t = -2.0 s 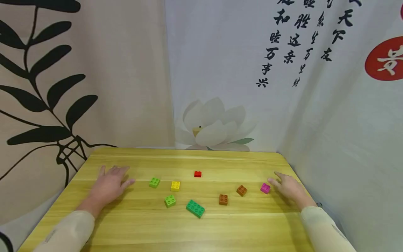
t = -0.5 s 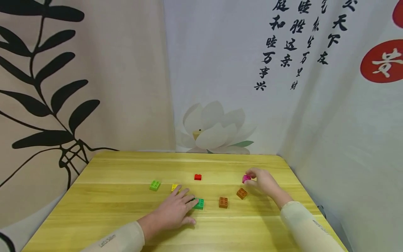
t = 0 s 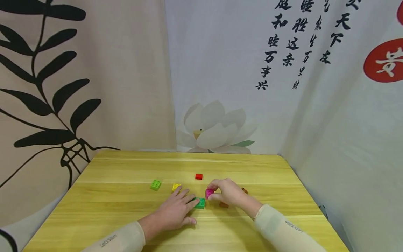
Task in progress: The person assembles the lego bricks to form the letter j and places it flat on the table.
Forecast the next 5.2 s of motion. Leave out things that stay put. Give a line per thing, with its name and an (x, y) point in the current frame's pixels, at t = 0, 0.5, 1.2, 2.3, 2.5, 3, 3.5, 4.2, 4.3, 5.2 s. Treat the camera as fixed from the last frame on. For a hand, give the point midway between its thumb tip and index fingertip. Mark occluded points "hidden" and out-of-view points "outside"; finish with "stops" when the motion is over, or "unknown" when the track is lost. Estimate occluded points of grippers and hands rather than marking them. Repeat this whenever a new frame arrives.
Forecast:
magenta square lego brick: (210, 194) (205, 200) stops
lime green square lego brick: (172, 203) (172, 203) (172, 203) (172, 203) (172, 204) (181, 196) (189, 199) stops
left hand: (195, 210) (195, 211) (195, 211) (175, 205) (173, 206) (181, 197) (188, 202) (187, 203) (187, 202) (190, 201)
right hand: (205, 194) (199, 201) stops

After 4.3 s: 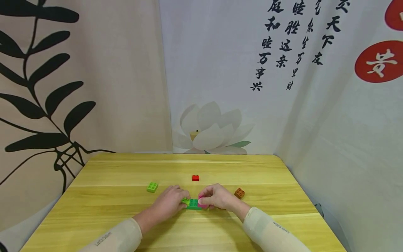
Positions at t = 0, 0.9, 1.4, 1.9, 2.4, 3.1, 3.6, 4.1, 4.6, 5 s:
brown square lego brick: hidden hidden (222, 207) (222, 207) (222, 207) (222, 203) (221, 204) (221, 204) (218, 195) (213, 191)
left hand: (184, 204) (187, 203) (187, 204) (188, 204) (189, 204) (195, 202) stops
right hand: (195, 200) (194, 201) (194, 200) (195, 199) (205, 192) (218, 205) (218, 205) (217, 204) (214, 195) (209, 192)

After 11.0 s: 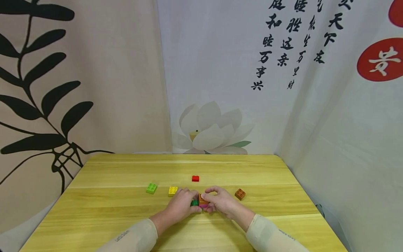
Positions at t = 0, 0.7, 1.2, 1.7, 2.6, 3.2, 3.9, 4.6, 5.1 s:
brown square lego brick: (240, 194) (240, 194) (240, 194) (240, 194) (240, 194) (240, 194) (239, 193) (236, 191) (227, 192)
right hand: (199, 193) (200, 193) (200, 193) (200, 194) (232, 182) (243, 185) (236, 194) (231, 192) (223, 192)

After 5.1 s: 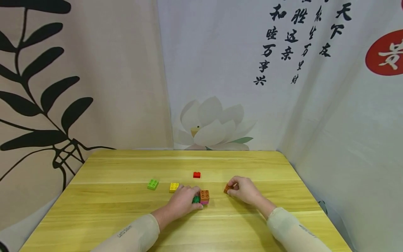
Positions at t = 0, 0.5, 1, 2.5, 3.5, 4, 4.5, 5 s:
brown square lego brick: (229, 189) (216, 187) (205, 191) stops
left hand: (198, 200) (199, 200) (198, 202) (198, 201) (199, 201) (198, 201) (198, 201) (177, 182)
right hand: (225, 189) (212, 187) (201, 188) (201, 191) (202, 190) (202, 190) (204, 189) (212, 190)

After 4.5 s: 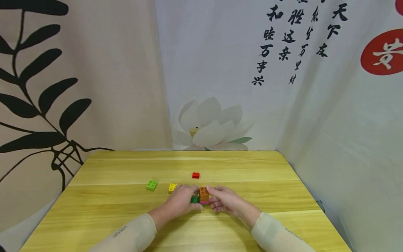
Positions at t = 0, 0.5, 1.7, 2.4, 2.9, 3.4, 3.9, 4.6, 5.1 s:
yellow square lego brick: (173, 188) (174, 188) (203, 186) (203, 188) stops
left hand: (197, 201) (176, 182) (201, 187) (202, 188) (203, 190) (202, 190) (201, 191) stops

